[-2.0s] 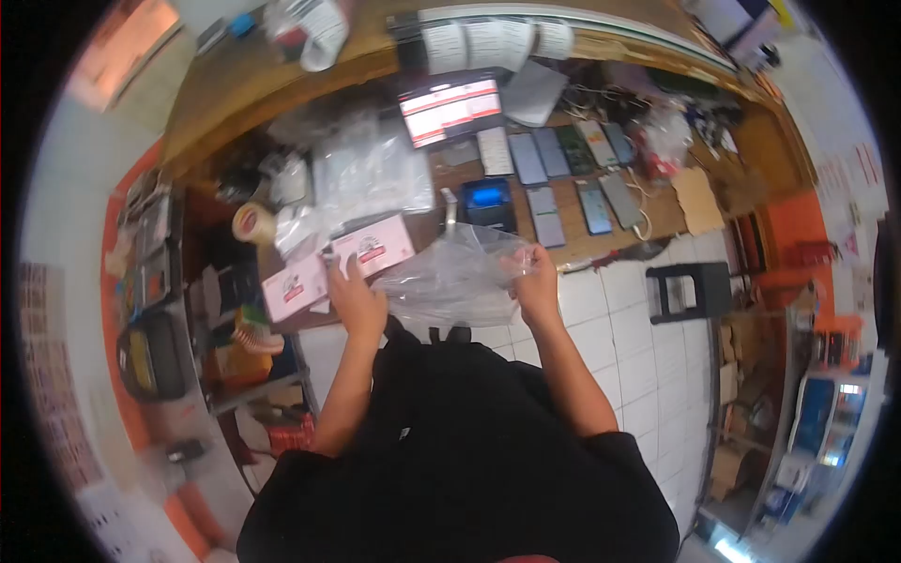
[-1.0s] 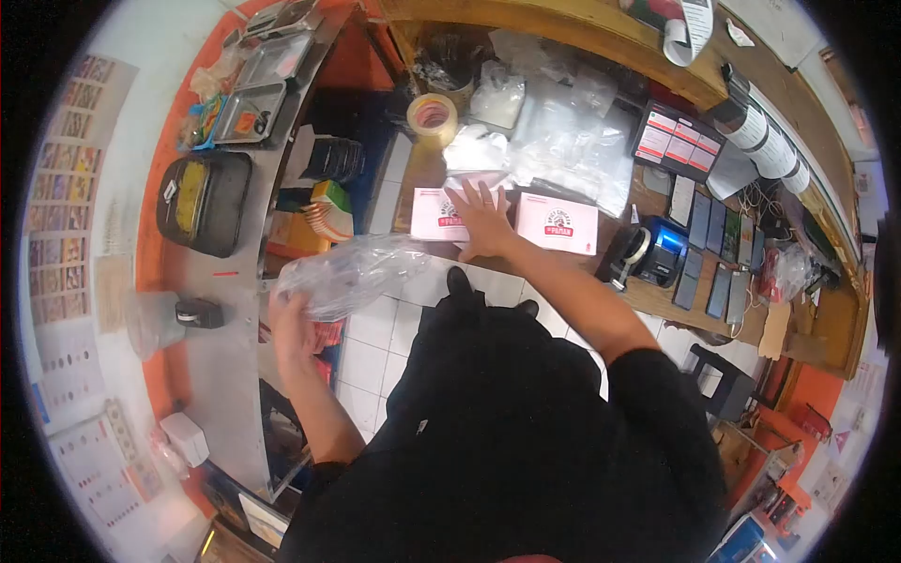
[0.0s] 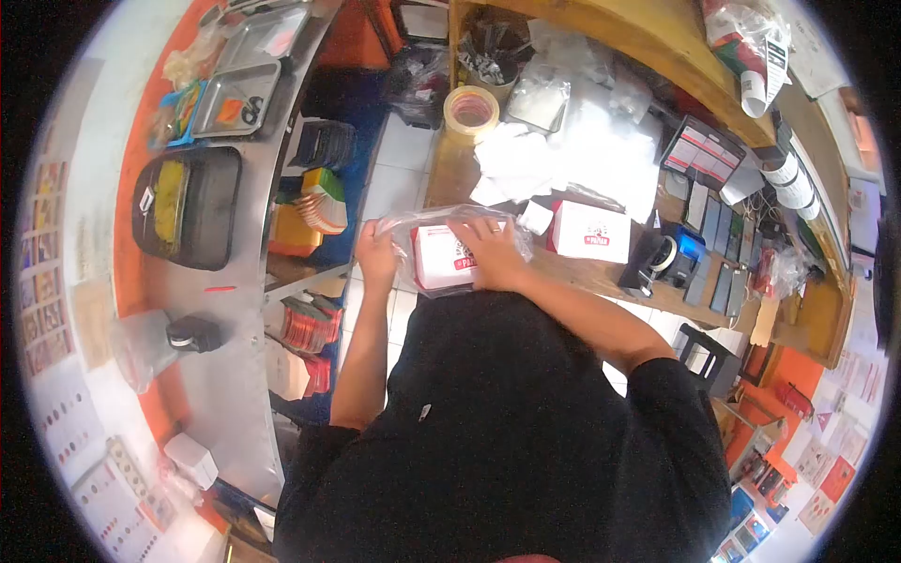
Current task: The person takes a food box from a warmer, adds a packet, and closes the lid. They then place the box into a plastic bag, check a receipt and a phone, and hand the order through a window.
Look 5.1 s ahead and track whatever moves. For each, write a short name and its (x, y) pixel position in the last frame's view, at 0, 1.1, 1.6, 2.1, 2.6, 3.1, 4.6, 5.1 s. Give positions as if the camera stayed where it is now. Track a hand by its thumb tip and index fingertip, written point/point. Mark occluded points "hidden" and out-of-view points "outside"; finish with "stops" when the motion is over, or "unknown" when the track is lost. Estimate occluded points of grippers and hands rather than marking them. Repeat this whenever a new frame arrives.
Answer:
pink food box: (453, 253) (469, 239) (471, 240) (472, 252) (464, 246) (468, 241) (487, 261) (471, 227)
clear plastic bag: (448, 246) (470, 238) (472, 238) (467, 244) (460, 240) (467, 233) (481, 244) (466, 202)
small white packet: hidden (519, 162) (542, 145) (494, 236) hidden hidden hidden hidden
left hand: (388, 232)/(390, 227) (412, 235)/(405, 254) (421, 236)/(412, 252) (422, 239)/(411, 249) (391, 228)/(385, 236) (369, 233)/(358, 239) (457, 281)/(435, 236) (455, 216)/(449, 197)
right hand: (477, 281)/(453, 222) (522, 174)/(528, 169) (560, 149)/(556, 144) (505, 235)/(499, 232) (534, 216)/(526, 215) (565, 217)/(571, 210) (554, 279)/(573, 204) (468, 215)/(474, 190)

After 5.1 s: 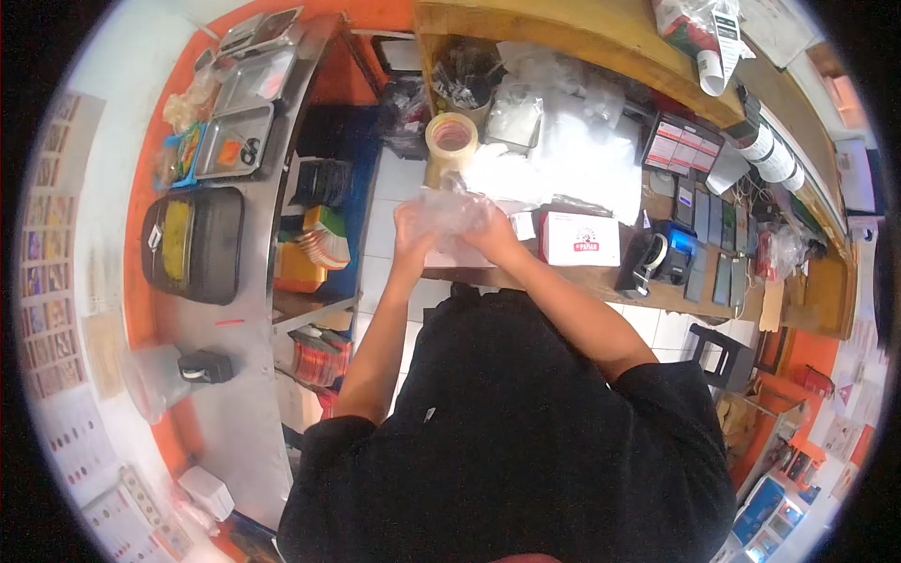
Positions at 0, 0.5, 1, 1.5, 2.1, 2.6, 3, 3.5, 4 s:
pink food box: (456, 242) (486, 223) (487, 241) (486, 237) (485, 238) (489, 237) (491, 240) (470, 249) (464, 256)
clear plastic bag: (452, 221) (465, 228) (463, 241) (463, 237) (467, 241) (469, 232) (472, 239) (460, 244) (456, 243)
thin zip tie: hidden hidden hidden hidden (518, 134) (530, 264) (526, 229) hidden hidden
left hand: (443, 235)/(437, 218) (466, 227)/(475, 215) (476, 237)/(472, 249) (474, 234)/(474, 248) (485, 248)/(468, 223) (485, 252)/(474, 226) (484, 258)/(474, 232) (473, 256)/(465, 242) (463, 257)/(457, 245)
right hand: (455, 233)/(459, 209) (469, 264)/(457, 248) (520, 104)/(520, 104) (517, 108)/(515, 106) (541, 156)/(534, 144) (541, 241)/(536, 233) (530, 216)/(521, 214) (479, 226)/(470, 204) (466, 252)/(461, 225)

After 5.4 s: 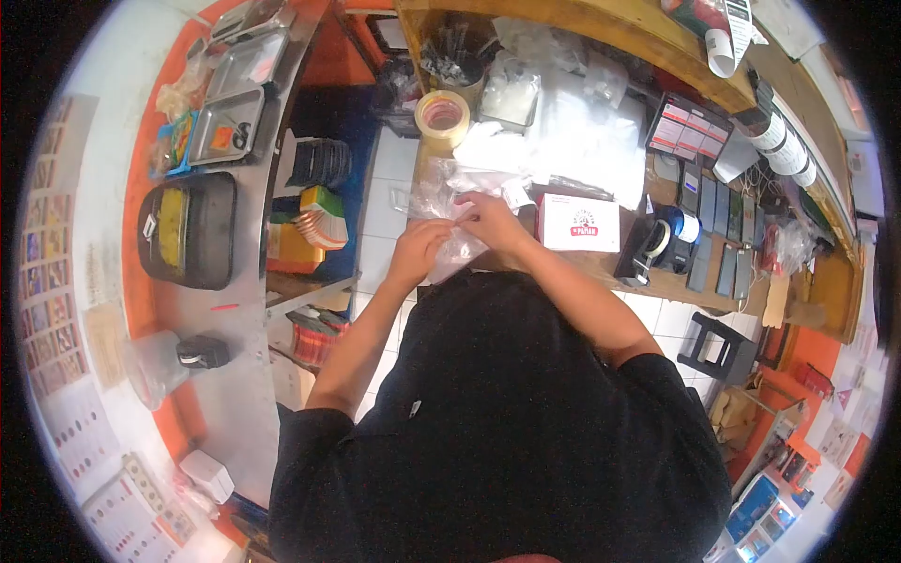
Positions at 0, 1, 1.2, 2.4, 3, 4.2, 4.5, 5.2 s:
pink food box: (453, 245) (451, 247) (450, 247) (467, 223) (462, 229) stops
printed order receipt: hidden hidden hidden (808, 171) (814, 178) (775, 243) (663, 306) (642, 315)
left hand: (443, 237)/(448, 233) (442, 236)/(444, 230) (443, 235)/(444, 229) (500, 266)/(477, 238) (641, 300)/(645, 277) (736, 270)/(727, 242) (647, 302)/(647, 292) (642, 303)/(639, 304)
right hand: (464, 220)/(460, 207) (454, 226)/(454, 205) (451, 231)/(449, 210) (790, 194)/(797, 190) (799, 184)/(804, 181) (764, 254)/(768, 244) (658, 277)/(652, 276) (624, 335)/(620, 340)

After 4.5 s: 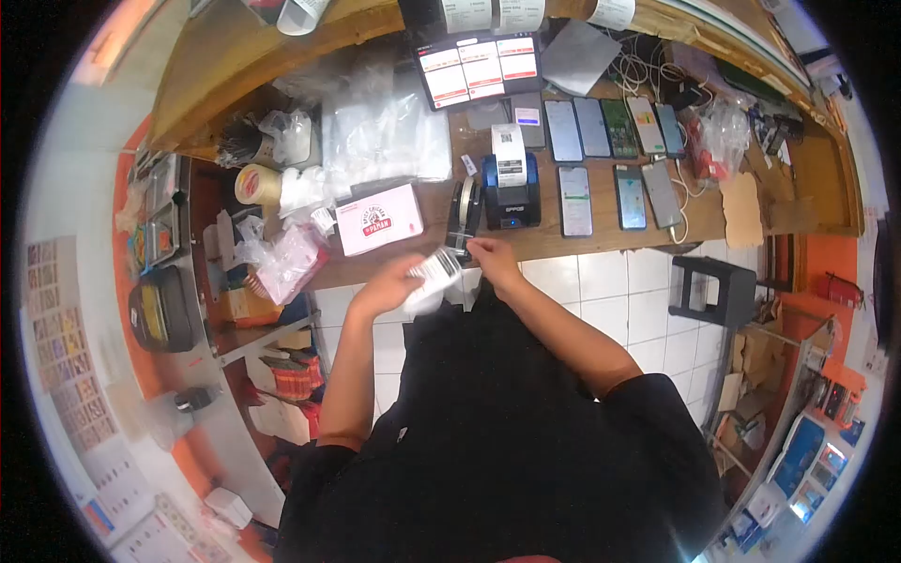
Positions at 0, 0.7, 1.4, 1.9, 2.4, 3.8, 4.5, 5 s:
clear plastic bag: (283, 260) (283, 260) (283, 260) (283, 260) (291, 277) hidden hidden hidden
printed order receipt: (434, 279) (443, 292) (316, 290) (261, 280) (298, 302) hidden hidden hidden
left hand: (425, 279)/(431, 267) (455, 278)/(462, 280) (318, 287)/(321, 283) (260, 268)/(255, 265) (294, 304)/(296, 301) (317, 230)/(314, 227) (333, 265)/(324, 267) (342, 242)/(335, 230)
right hand: (469, 242)/(467, 243) (457, 318)/(461, 323) (353, 316)/(361, 314) (283, 295)/(291, 294) (314, 299)/(320, 290) unknown

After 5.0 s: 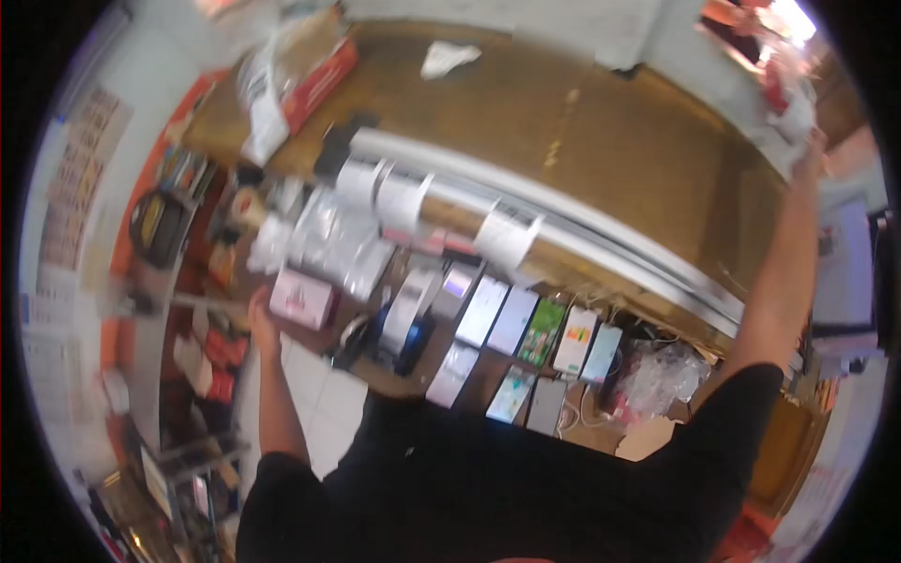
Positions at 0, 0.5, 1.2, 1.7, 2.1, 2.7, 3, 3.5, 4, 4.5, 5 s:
long receipt with QR code: (408, 303) (408, 303) (408, 303) (408, 303) (411, 306) (392, 315) (394, 304) (400, 305) (368, 341) (426, 401) (469, 410)
left hand: (261, 302)/(264, 289) (296, 318)/(296, 306) (317, 375)/(322, 367) (352, 347)/(358, 338) (396, 316)/(391, 289) (386, 308)/(386, 277) (387, 289)/(388, 264) (390, 289)/(391, 264) (360, 304)/(366, 283) (401, 391)/(429, 376) (451, 402)/(457, 394)
right hand: (796, 118)/(790, 116) (537, 339)/(543, 327) (459, 320)/(459, 298) (455, 385)/(460, 359) (461, 393)/(471, 372) (466, 390)/(479, 371) (464, 380)/(475, 363) (394, 348)/(402, 339) (360, 387)/(365, 378) (434, 428)/(432, 415) (497, 440)/(498, 423)

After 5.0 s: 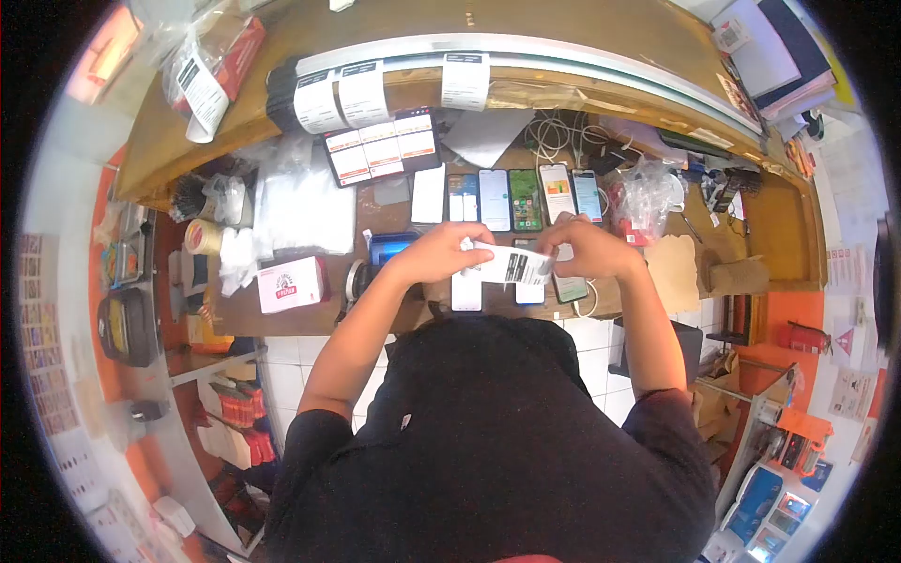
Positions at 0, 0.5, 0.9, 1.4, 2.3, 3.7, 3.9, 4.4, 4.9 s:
long receipt with QR code: (507, 265) (512, 253) (520, 207) (571, 118) (565, 140) (561, 87) (561, 87) hidden hidden
short torn-off paper slip: hidden (544, 281) (563, 258) (588, 244) (558, 272) (520, 300) (483, 296) (329, 295) (236, 315)
left hand: (488, 258)/(488, 251) (503, 230)/(498, 230) (521, 196)/(514, 181) (564, 54)/(561, 33) (570, 82)/(568, 77) (388, 270)/(390, 263) (308, 302)/(317, 299) (186, 321)/(178, 313) (181, 257)/(188, 253)
right hand: (551, 271)/(541, 257) (528, 226)/(529, 226) (549, 207)/(554, 206) (611, 193)/(611, 198) (567, 223)/(565, 220) (528, 251)/(517, 245) (483, 246)/(475, 242) (327, 255)/(328, 248) (229, 275)/(236, 270)

